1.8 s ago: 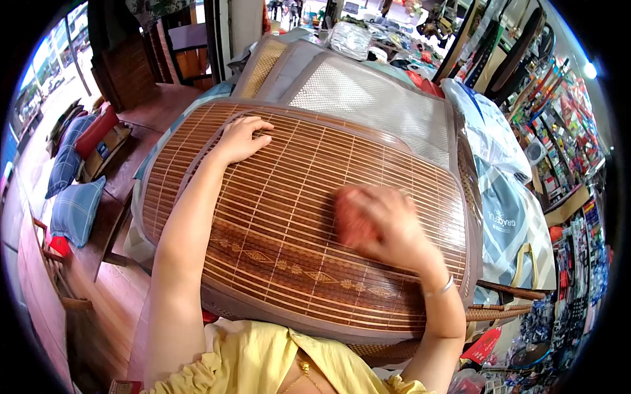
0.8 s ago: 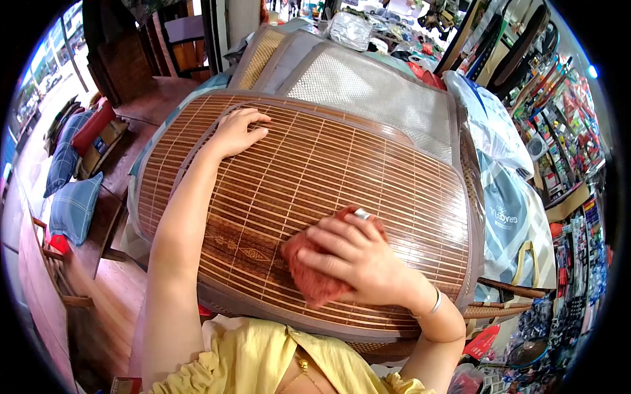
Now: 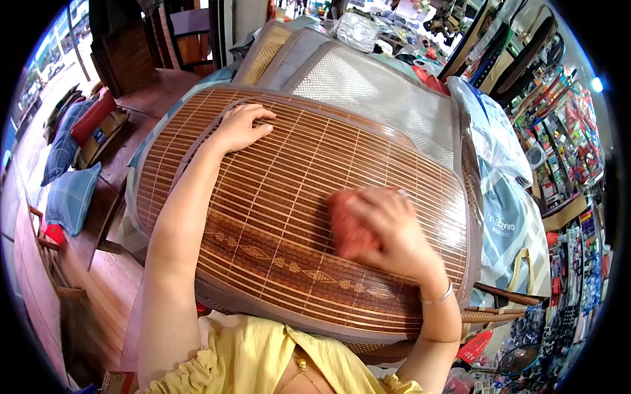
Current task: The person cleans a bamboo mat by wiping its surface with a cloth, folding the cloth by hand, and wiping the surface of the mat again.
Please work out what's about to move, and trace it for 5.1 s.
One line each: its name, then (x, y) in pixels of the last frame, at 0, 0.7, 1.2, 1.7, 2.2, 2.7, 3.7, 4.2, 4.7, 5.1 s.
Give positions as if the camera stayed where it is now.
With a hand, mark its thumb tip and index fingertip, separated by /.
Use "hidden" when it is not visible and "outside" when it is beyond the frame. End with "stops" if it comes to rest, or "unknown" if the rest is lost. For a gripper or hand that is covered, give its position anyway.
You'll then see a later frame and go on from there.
rust-red cleaning cloth: (355, 225) (439, 185) (372, 206) (383, 198) (404, 186) (328, 249) (316, 259) (393, 178) (366, 188) (364, 201)
right hand: (356, 248)/(351, 201) (434, 197)/(449, 171) (377, 228)/(375, 186) (381, 220)/(389, 177) (404, 205)/(411, 167) (327, 284)/(313, 232) (322, 289)/(299, 251) (391, 197)/(399, 159) (380, 206)/(370, 166) (371, 222)/(371, 180)

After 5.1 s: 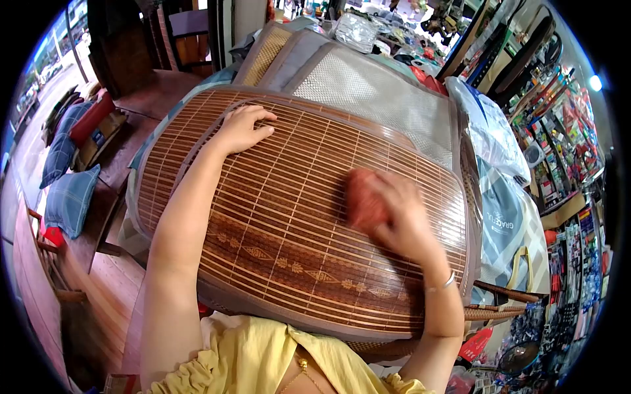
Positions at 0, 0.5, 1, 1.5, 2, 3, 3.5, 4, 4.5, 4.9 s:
rust-red cleaning cloth: (366, 201) (381, 195) (324, 251) (427, 180) (319, 256) (367, 188) (419, 171) (316, 253) (423, 181) (327, 255)
brown bamboo mat with patterned band: (318, 211) (318, 211) (318, 211) (318, 211) (318, 211) (318, 193) (317, 186) stops
right hand: (372, 222)/(372, 181) (386, 213)/(385, 171) (331, 278)/(311, 240) (422, 193)/(434, 163) (334, 281)/(309, 244) (372, 208)/(369, 165) (418, 186)/(425, 156) (330, 279)/(303, 245) (420, 196)/(431, 167) (344, 277)/(322, 239)

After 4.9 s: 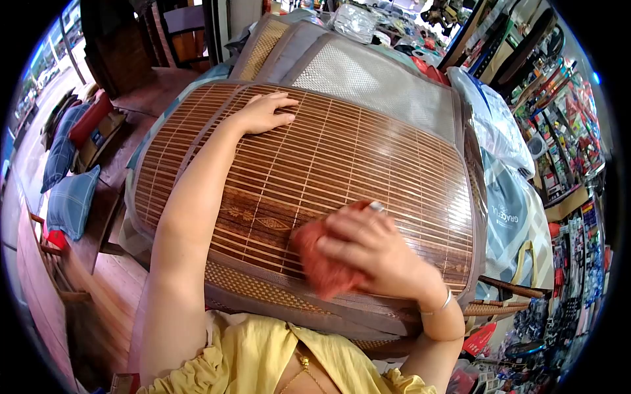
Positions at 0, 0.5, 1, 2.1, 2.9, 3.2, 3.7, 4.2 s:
rust-red cleaning cloth: (329, 252) (423, 187) (415, 200) (406, 180) (399, 168) (309, 240) (398, 167) (395, 162)
right hand: (348, 274)/(324, 236) (421, 202)/(437, 172) (414, 206)/(424, 176) (404, 208)/(418, 175) (398, 203)/(412, 166) (341, 269)/(323, 233) (403, 196)/(410, 166) (404, 187)/(409, 158)

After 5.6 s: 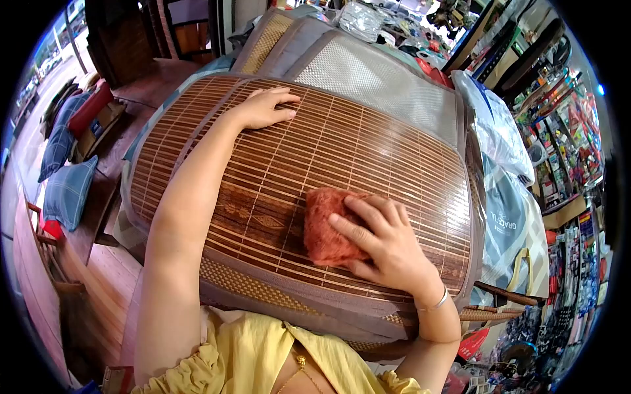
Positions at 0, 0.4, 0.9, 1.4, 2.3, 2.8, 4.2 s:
rust-red cleaning cloth: (335, 227) (421, 174) (385, 182) (331, 235) (334, 234) (406, 179) (447, 188)
right hand: (351, 260)/(332, 216) (418, 195)/(431, 166) (385, 206)/(394, 169) (337, 268)/(323, 225) (343, 266)/(330, 225) (404, 203)/(414, 168) (443, 197)/(461, 181)

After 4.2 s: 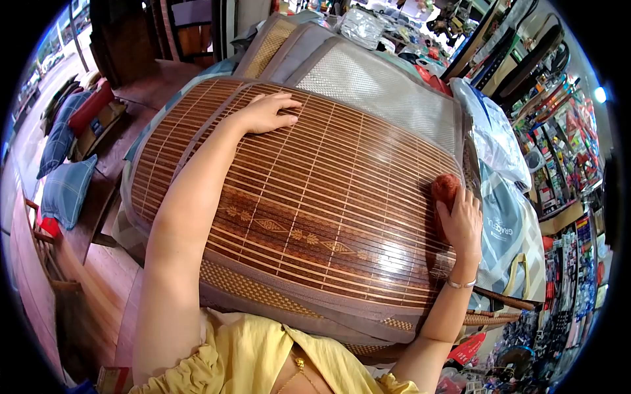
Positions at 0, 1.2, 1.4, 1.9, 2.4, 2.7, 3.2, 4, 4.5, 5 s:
rust-red cleaning cloth: (445, 194) (355, 246) (376, 231) (389, 222) (437, 202) (387, 219) (439, 202) (442, 201) (342, 253) (409, 194)
right hand: (440, 203)/(458, 188) (360, 271)/(364, 234) (379, 249)/(388, 216) (387, 237)/(401, 210) (433, 208)/(449, 188) (388, 241)/(400, 207) (433, 210)/(448, 193) (437, 209)/(451, 193) (358, 279)/(344, 246) (407, 218)/(418, 186)

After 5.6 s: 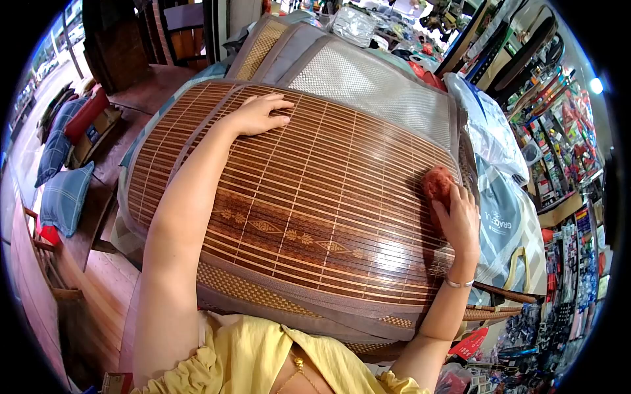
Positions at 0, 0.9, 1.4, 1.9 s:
rust-red cleaning cloth: (438, 190) (426, 188) (395, 197) (346, 236)
right hand: (437, 203)/(448, 180) (426, 209)/(436, 183) (402, 220)/(405, 185) (361, 267)/(347, 232)

